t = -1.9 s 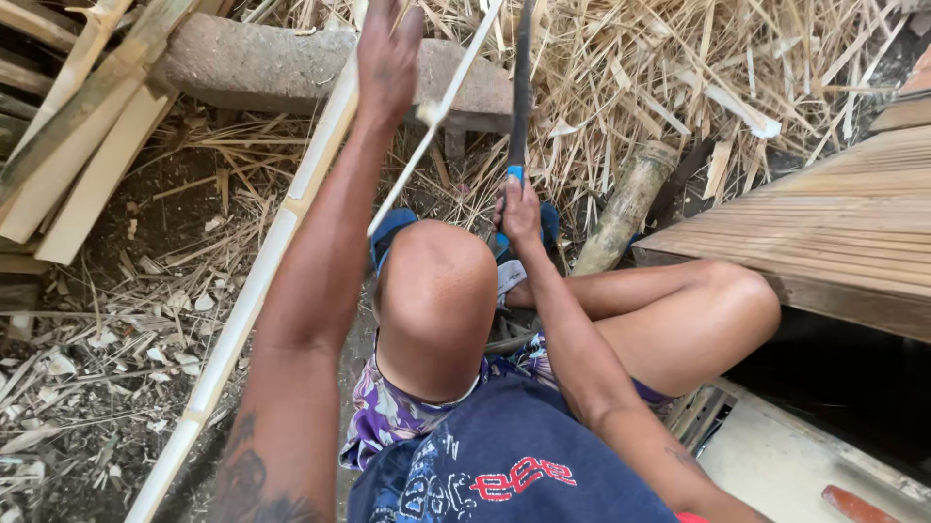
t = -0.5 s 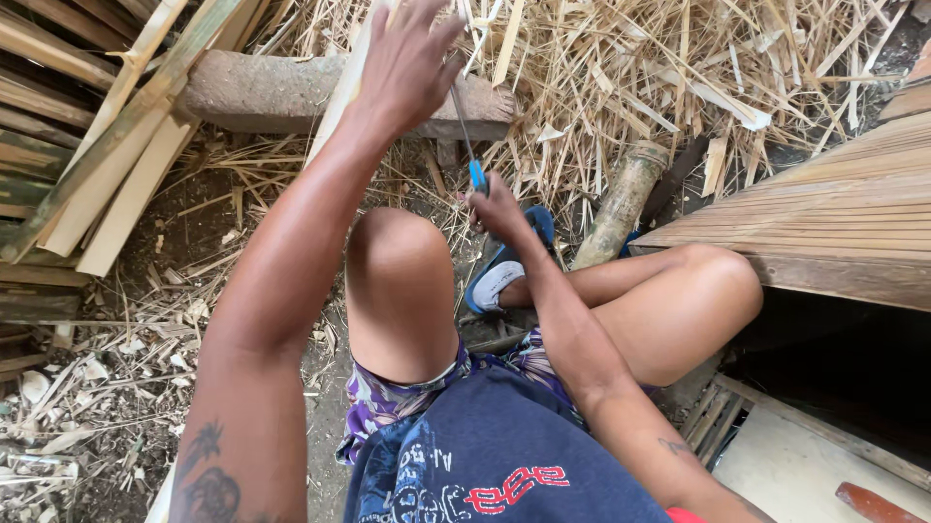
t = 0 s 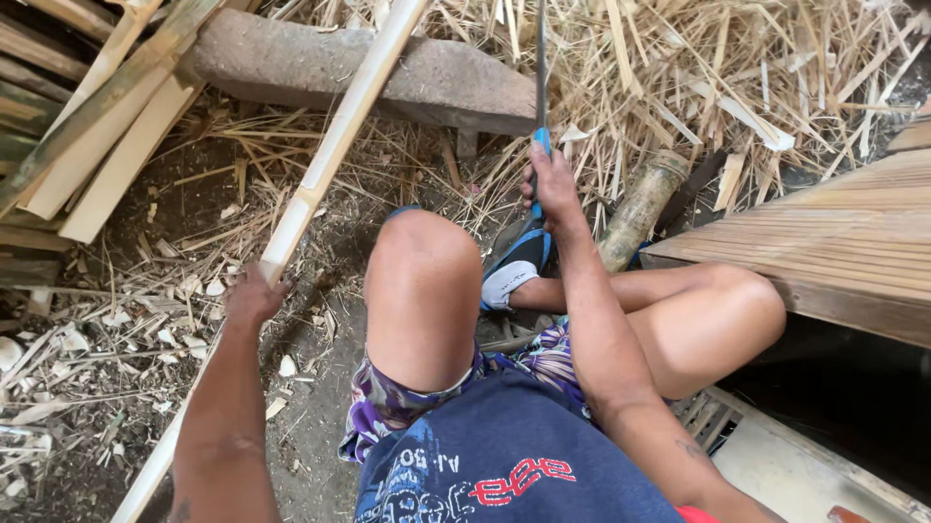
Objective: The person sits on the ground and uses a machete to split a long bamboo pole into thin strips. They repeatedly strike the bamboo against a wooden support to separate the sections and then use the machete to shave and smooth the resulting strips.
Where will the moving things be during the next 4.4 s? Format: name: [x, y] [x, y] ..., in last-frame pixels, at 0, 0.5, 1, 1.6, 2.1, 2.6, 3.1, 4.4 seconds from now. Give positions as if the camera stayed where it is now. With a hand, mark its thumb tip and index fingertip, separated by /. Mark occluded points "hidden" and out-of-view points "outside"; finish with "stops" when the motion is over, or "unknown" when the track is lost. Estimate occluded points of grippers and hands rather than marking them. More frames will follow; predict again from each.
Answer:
machete with blue handle: [541, 102] [530, 102] [514, 99] [462, 99] [450, 91] [354, 163] [394, 92] [398, 86]
long bamboo slat: [291, 230] [335, 268] [337, 218] [337, 160] [391, 141] [401, 143] [391, 155] [324, 216]
thin pale bamboo strip: hidden hidden hidden hidden hidden hidden [390, 126] [300, 230]
left hand: [289, 278]/[254, 256] [305, 323]/[280, 327] [350, 178]/[324, 142] [328, 227]/[304, 223] [353, 229]/[363, 227] [369, 228]/[377, 235] [354, 248]/[363, 251] [328, 294]/[283, 276]
right hand: [534, 151]/[535, 159] [544, 162]/[556, 151] [520, 161]/[530, 150] [487, 175]/[496, 163] [483, 160]/[501, 155] [423, 215]/[449, 205] [442, 160]/[468, 155] [439, 139]/[466, 138]

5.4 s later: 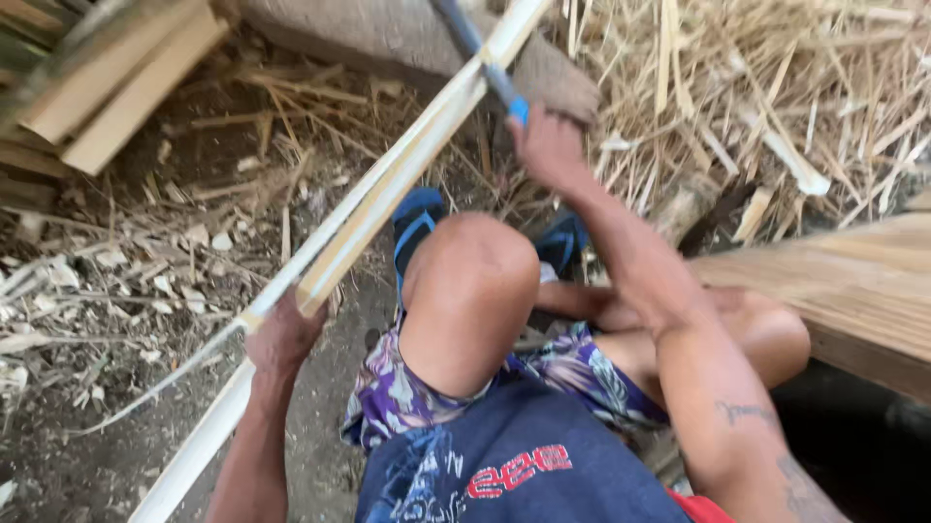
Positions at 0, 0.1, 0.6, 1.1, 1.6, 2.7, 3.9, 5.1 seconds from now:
machete with blue handle: [487, 65] [408, 118] [517, 63] [490, 64] [509, 70] [554, 72] [414, 206] [441, 140]
long bamboo slat: [346, 247] [346, 245] [344, 247] [377, 243] [354, 258] [355, 254] [350, 255] [351, 241]
thin pale bamboo strip: [284, 279] [277, 260] [303, 296] [336, 282] [309, 305] [348, 252] [328, 270] [324, 265]
left hand: [328, 299]/[300, 299] [329, 301]/[297, 297] [362, 261]/[326, 231] [382, 246]/[371, 244] [342, 300]/[323, 285] [382, 272]/[353, 237] [315, 316]/[293, 307] [278, 341]/[260, 340]
right hand: [507, 126]/[531, 121] [473, 178]/[496, 168] [534, 113]/[554, 123] [516, 127]/[539, 123] [525, 124]/[551, 120] [568, 114]/[591, 120] [510, 159]/[530, 155] [527, 149]/[542, 145]

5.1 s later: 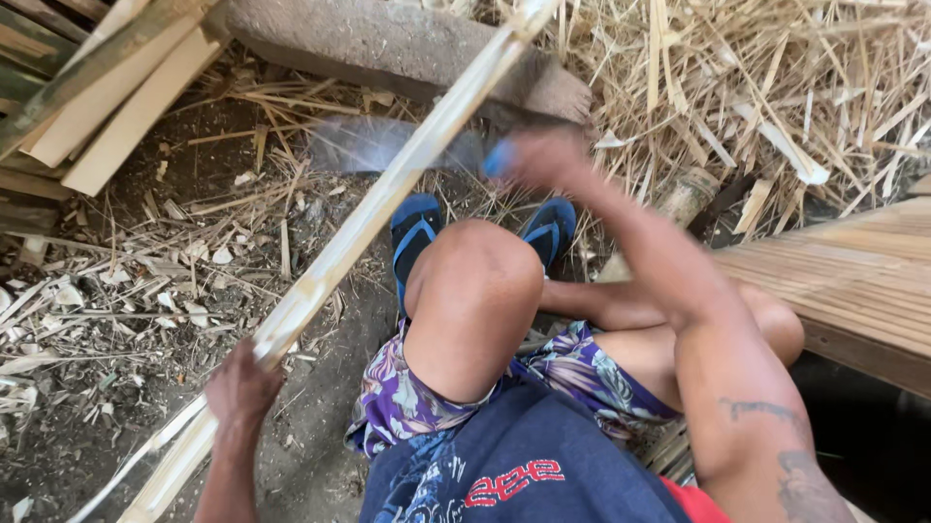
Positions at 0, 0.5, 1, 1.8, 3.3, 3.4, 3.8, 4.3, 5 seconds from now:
machete with blue handle: [422, 148] [452, 141] [531, 102] [511, 146] [491, 107] [490, 111] [487, 104] [493, 90] [518, 49]
long bamboo slat: [337, 254] [338, 248] [296, 244] [288, 273] [288, 273] [288, 273] [288, 273] [288, 273] [274, 238]
thin pale bamboo strip: [313, 279] [308, 269] [296, 251] [351, 235] [411, 187] [406, 183] [410, 123] [493, 27] hidden
left hand: [270, 359]/[252, 358] [274, 357]/[259, 351] [304, 255]/[293, 236] [392, 164]/[387, 170] [405, 189]/[408, 181] [400, 185]/[403, 176] [380, 181]/[382, 173] outside [280, 252]/[244, 226]
right hand: [509, 153]/[523, 148] [541, 149]/[563, 138] [546, 148]/[530, 152] [508, 170]/[520, 150] [499, 177]/[513, 168] [496, 177]/[508, 168] [495, 168]/[507, 164] [502, 176]/[506, 171] [514, 116]/[521, 97]

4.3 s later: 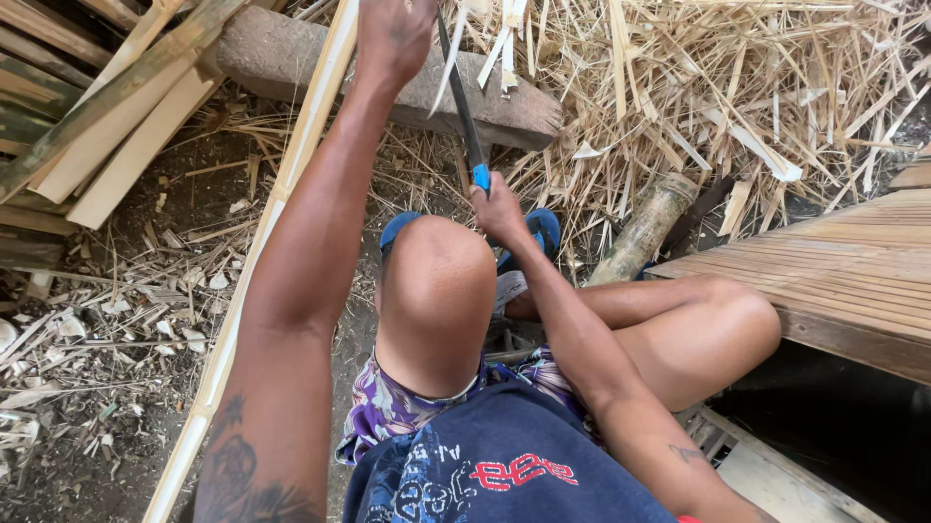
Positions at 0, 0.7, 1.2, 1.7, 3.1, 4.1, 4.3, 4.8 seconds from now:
machete with blue handle: [463, 109] [481, 70] [420, 97] [518, 105] [500, 55] [402, 138] [389, 197] [406, 194]
long bamboo slat: [259, 254] [260, 256] [240, 253] [336, 250] [310, 253] [353, 235] [354, 232] [341, 268]
left hand: outside [273, 273]/[239, 250] [255, 252]/[232, 230] [363, 238]/[358, 233] [302, 302]/[294, 296] [394, 214]/[398, 225] [388, 231]/[391, 242] [344, 293]/[349, 305]
right hand: [477, 189]/[481, 185] [481, 131]/[488, 113] [428, 152]/[431, 114] [522, 144]/[535, 145] [507, 117]/[532, 119] [453, 196]/[478, 185] [460, 200]/[485, 187] [478, 189]/[497, 169]

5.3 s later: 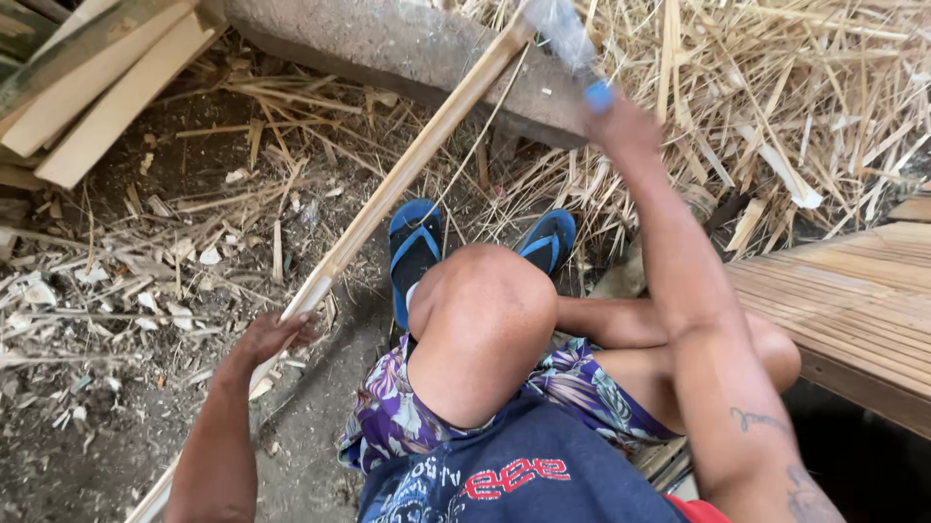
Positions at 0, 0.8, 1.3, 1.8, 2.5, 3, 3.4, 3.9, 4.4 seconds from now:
machete with blue handle: [570, 46] [430, 114] [509, 68] [558, 61] [527, 68] [482, 94] [692, 16] [542, 53] [445, 104]
long bamboo slat: [335, 261] [357, 244] [325, 259] [330, 260] [345, 270] [348, 263] [361, 261] [329, 268] [323, 269]
left hand: [309, 309]/[312, 316] [387, 224]/[370, 202] [310, 300]/[296, 280] [340, 270]/[341, 260] [321, 328]/[326, 310] [403, 207]/[400, 205] [384, 238]/[374, 224] [342, 262]/[327, 263] [340, 262]/[326, 256]
right hand: [593, 100]/[616, 106] [473, 192]/[499, 182] [531, 133]/[558, 128] [566, 115]/[581, 124] [551, 119]/[578, 120] [507, 161]/[531, 153] [654, 51]/[659, 66] [550, 97]/[575, 97] [509, 154]/[535, 149]

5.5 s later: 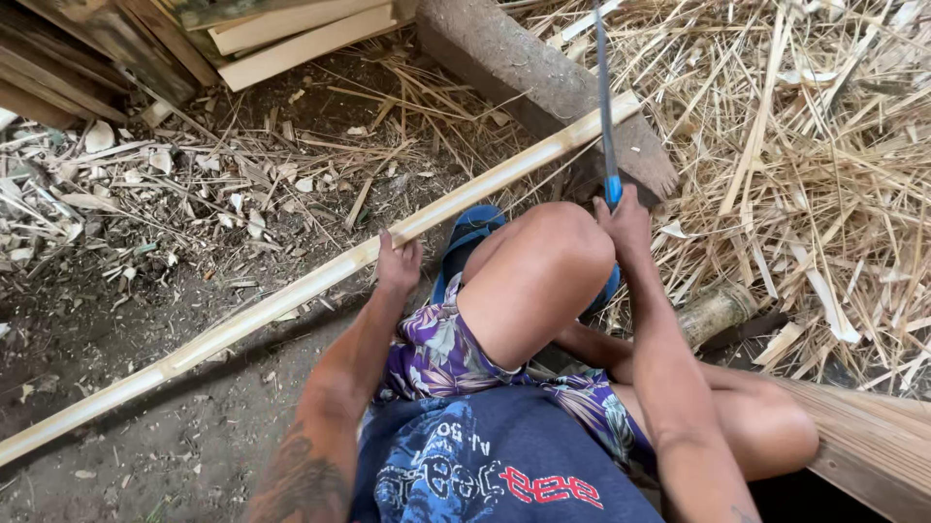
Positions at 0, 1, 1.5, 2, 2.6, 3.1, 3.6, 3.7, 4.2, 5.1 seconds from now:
machete with blue handle: [607, 123] [589, 145] [626, 137] [648, 145] [516, 139] [563, 120] [634, 99] [546, 134] [661, 116] [699, 87]
long bamboo slat: [323, 276] [215, 87] [342, 34] [477, 161] [460, 191] [437, 202] [407, 221] [411, 222] [403, 218] [393, 223]
left hand: [392, 231]/[407, 231] [159, 33]/[154, 2] [352, 80]/[340, 52] [477, 177]/[472, 147] [448, 203]/[445, 184] [434, 211]/[427, 207] [380, 247]/[371, 247] [378, 251]/[369, 246] [373, 255]/[358, 258] [351, 275]/[341, 256]
right hand: [597, 201]/[618, 195] [571, 187]/[593, 174] [581, 204]/[588, 208] [593, 207]/[604, 209] [544, 211]/[567, 213] [575, 191]/[603, 193] [627, 155]/[652, 165] [576, 191]/[602, 195] [654, 169]/[670, 186] [688, 125]/[703, 146]

